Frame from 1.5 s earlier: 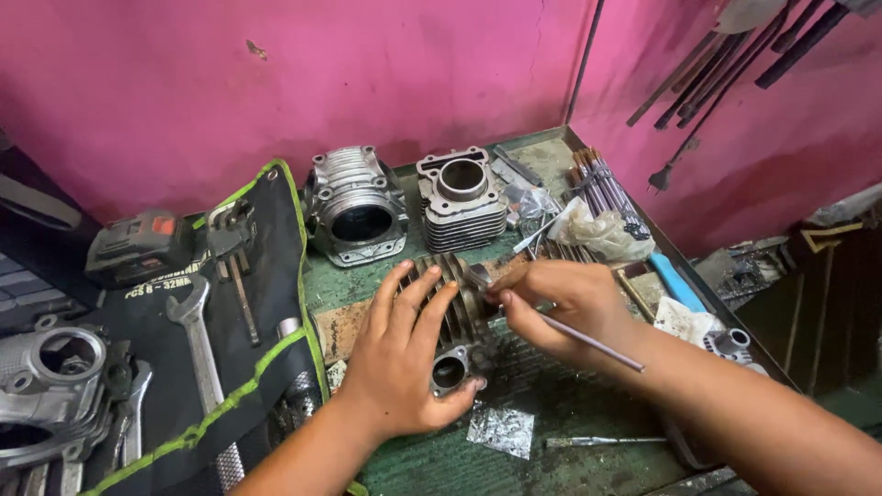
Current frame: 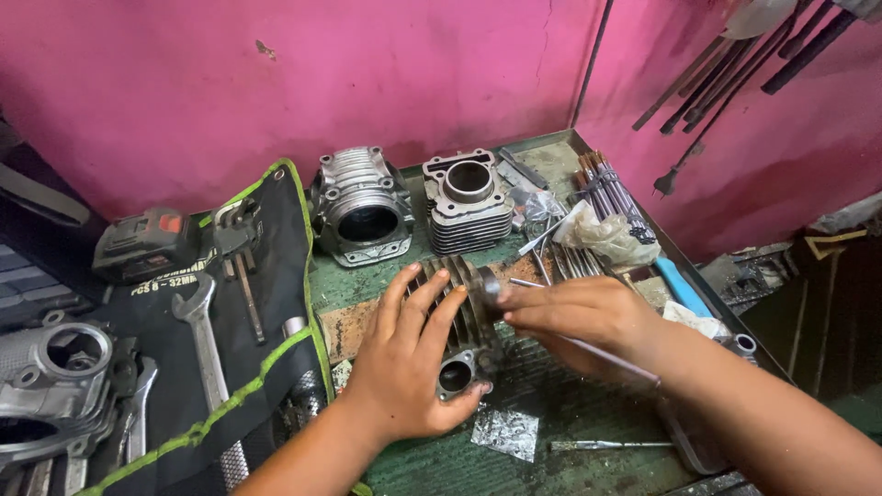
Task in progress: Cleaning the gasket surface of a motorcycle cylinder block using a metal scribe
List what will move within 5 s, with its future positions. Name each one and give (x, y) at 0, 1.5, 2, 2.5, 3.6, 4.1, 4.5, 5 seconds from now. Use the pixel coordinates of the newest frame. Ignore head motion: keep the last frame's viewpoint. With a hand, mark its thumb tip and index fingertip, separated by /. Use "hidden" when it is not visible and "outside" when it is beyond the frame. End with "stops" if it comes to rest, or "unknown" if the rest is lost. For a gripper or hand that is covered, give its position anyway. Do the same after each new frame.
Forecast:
long thin metal scribe: (576, 343) (576, 355) (572, 355) (574, 357) (577, 371) (565, 380) (550, 396) (568, 400)
left hand: (484, 386)/(461, 291) (484, 383)/(459, 289) (484, 384)/(459, 289) (483, 383)/(457, 286) (481, 378)/(450, 278) (480, 377)/(446, 274) stops
right hand: (526, 329)/(507, 319) (522, 332)/(506, 319) (517, 328)/(503, 317) (521, 335)/(507, 322) (520, 356)/(507, 345) (514, 356)/(489, 340) (496, 375)/(479, 360) (498, 377)/(487, 359)

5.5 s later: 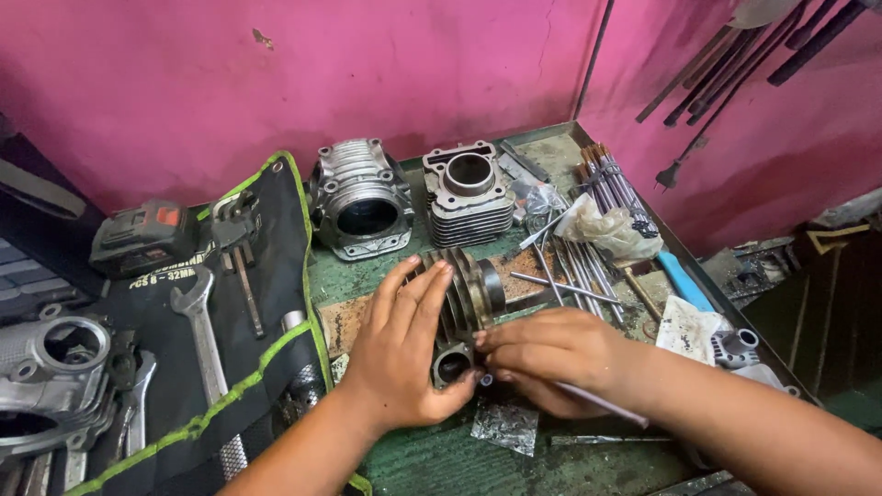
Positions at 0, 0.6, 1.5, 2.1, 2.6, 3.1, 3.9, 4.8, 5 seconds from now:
long thin metal scribe: (566, 387) (561, 381) (565, 387) (563, 393) (564, 405) (594, 383) (583, 389) (586, 343) (587, 368)
left hand: (475, 370)/(445, 273) (476, 369)/(447, 272) (478, 372)/(449, 275) (475, 373)/(452, 278) (475, 373)/(456, 279) (475, 370)/(457, 281) (476, 371)/(463, 289) (459, 354)/(454, 279) (455, 357)/(454, 280)
right hand: (498, 375)/(488, 361) (490, 380)/(492, 342) (511, 357)/(507, 337) (507, 370)/(526, 376) (506, 376)/(529, 379) (541, 362)/(562, 377) (533, 359)/(545, 380) (532, 336)/(509, 319) (528, 357)/(507, 345)

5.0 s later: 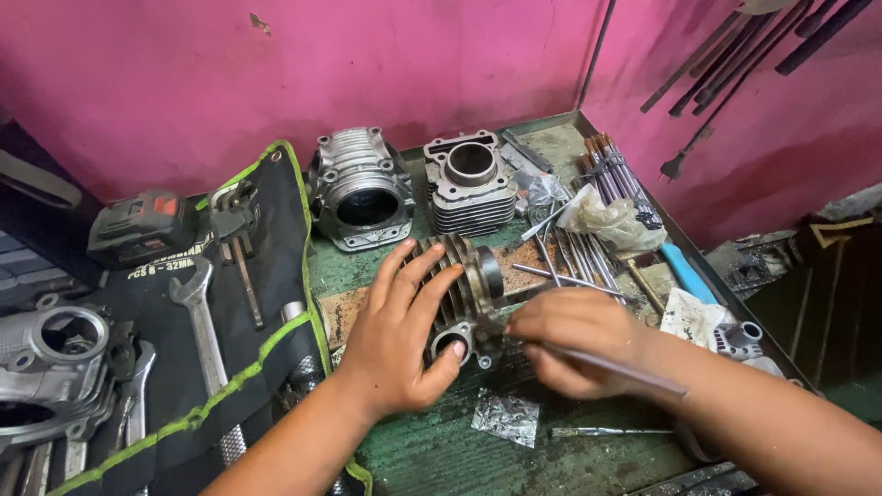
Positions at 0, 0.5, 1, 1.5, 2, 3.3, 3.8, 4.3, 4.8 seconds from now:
long thin metal scribe: (591, 360) (569, 376) (581, 378) (585, 367) (585, 349) (580, 335) (575, 331) (574, 336) (578, 345)
left hand: (457, 348)/(456, 270) (455, 338)/(455, 266) (451, 334)/(455, 268) (451, 331)/(455, 268) (451, 332)/(455, 268) (479, 364)/(452, 256) stops
right hand: (531, 348)/(510, 336) (509, 350)/(493, 340) (519, 355)/(500, 353) (531, 339)/(506, 350) (523, 336)/(504, 335) (515, 341)/(499, 332) (517, 334)/(496, 323) (513, 336)/(495, 325) (515, 348)/(498, 341)

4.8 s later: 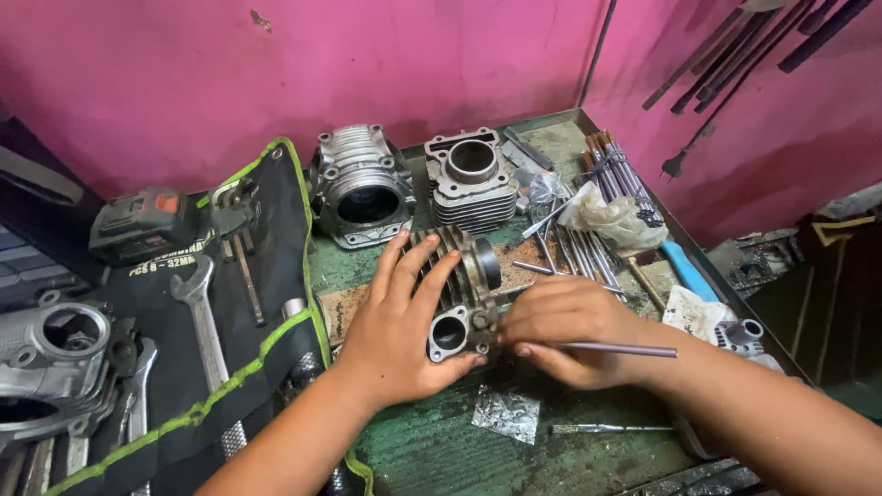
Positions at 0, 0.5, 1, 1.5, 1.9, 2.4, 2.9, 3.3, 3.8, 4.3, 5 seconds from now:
long thin metal scribe: (579, 344) (578, 350) (579, 347) (588, 350) (566, 387) (555, 387) (539, 356) (543, 338) (542, 330) (540, 333) (527, 366)
left hand: (478, 361)/(455, 255) (477, 360)/(454, 255) (478, 360)/(453, 254) (478, 360)/(454, 256) (472, 360)/(454, 259) (476, 366)/(460, 269) stops
right hand: (515, 347)/(498, 340) (514, 355)/(495, 344) (517, 346)/(498, 336) (520, 342)/(510, 342) (503, 364)/(492, 354) (493, 384)/(492, 359) (490, 366)/(495, 345) (497, 354)/(490, 344) (507, 320)/(487, 325) (510, 318)/(491, 333) (502, 368)/(484, 356)

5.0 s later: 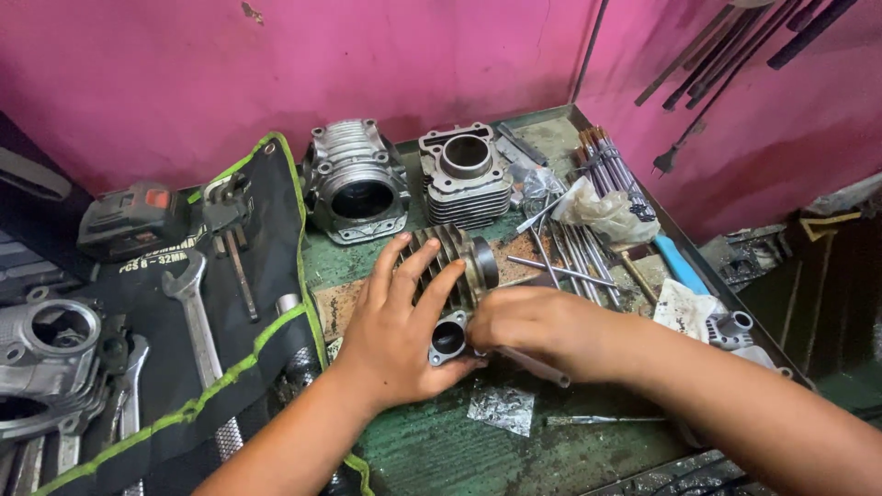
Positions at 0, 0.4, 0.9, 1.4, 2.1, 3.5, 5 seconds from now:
long thin metal scribe: (521, 358) (526, 346) (520, 358) (523, 346) (535, 346) (576, 272) (585, 308)
left hand: (473, 362)/(457, 267) (479, 362)/(456, 266) (477, 361)/(456, 266) (477, 362)/(457, 267) (476, 361)/(456, 265) (476, 348)/(453, 249) (475, 344)/(452, 246)
right hand: (496, 361)/(479, 349) (507, 345)/(480, 343) (496, 353)/(477, 348) (502, 330)/(477, 342) (507, 332)/(481, 337) (503, 290)/(501, 289) (509, 304)/(511, 307)

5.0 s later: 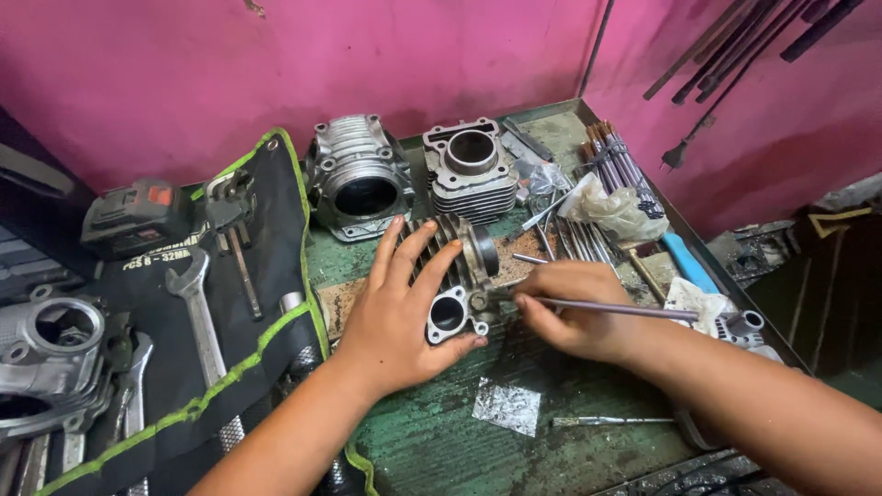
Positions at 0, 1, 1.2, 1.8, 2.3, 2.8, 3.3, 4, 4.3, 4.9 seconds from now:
dark finned cylinder block: (442, 276) (443, 275) (442, 275) (442, 274) (442, 272) (446, 278) (452, 291) (455, 298) (451, 301) (456, 308)
long thin metal scribe: (594, 306) (592, 318) (591, 316) (577, 358) (571, 355) (605, 314) (582, 308) (589, 364) (594, 354) (613, 377)
left hand: (481, 342)/(458, 243) (482, 341)/(458, 243) (482, 342)/(458, 243) (479, 341)/(458, 245) (480, 339)/(456, 244) (478, 338)/(453, 248) (466, 317)/(456, 270) (466, 334)/(468, 283) (470, 342)/(470, 288) (486, 357)/(438, 241)
right hand: (516, 301)/(518, 304) (517, 311)/(519, 313) (515, 307)/(517, 314) (497, 330)/(497, 323) (499, 318)/(507, 320) (523, 288)/(520, 282) (499, 287)/(491, 273) (506, 324)/(508, 315) (507, 329)/(506, 313) (517, 337)/(517, 323)

